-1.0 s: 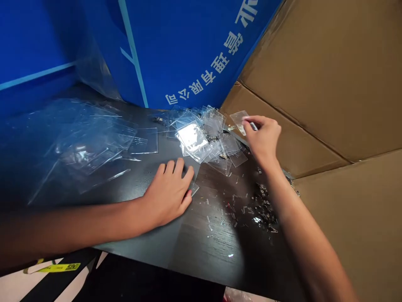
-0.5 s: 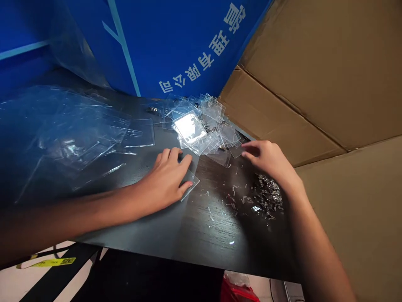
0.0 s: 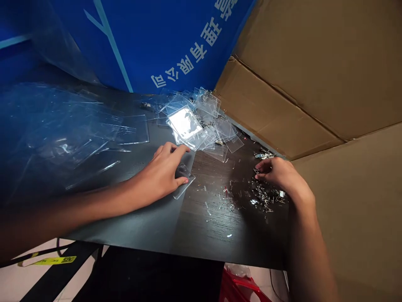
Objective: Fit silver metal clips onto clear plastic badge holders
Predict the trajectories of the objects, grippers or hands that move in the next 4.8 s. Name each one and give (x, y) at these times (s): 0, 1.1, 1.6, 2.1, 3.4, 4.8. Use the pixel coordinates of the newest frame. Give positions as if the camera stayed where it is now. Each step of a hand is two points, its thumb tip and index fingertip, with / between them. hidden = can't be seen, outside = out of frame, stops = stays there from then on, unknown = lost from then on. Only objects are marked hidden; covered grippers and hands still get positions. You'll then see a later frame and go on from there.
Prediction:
clear plastic badge holder: (181, 178) (187, 181) (186, 181) (181, 176) (197, 183) (205, 177)
silver metal clip: (258, 171) (213, 171) (224, 164) (220, 173) (206, 179) (211, 176)
left hand: (186, 178)/(189, 155) (202, 165)/(208, 160) (193, 165)/(206, 158) (182, 167)/(200, 156) (198, 180)/(211, 160) (208, 171)/(215, 163)
right hand: (258, 176)/(256, 170) (212, 173)/(213, 162) (216, 168)/(217, 166) (211, 174)/(215, 173) (203, 183)/(201, 181) (214, 176)/(210, 175)

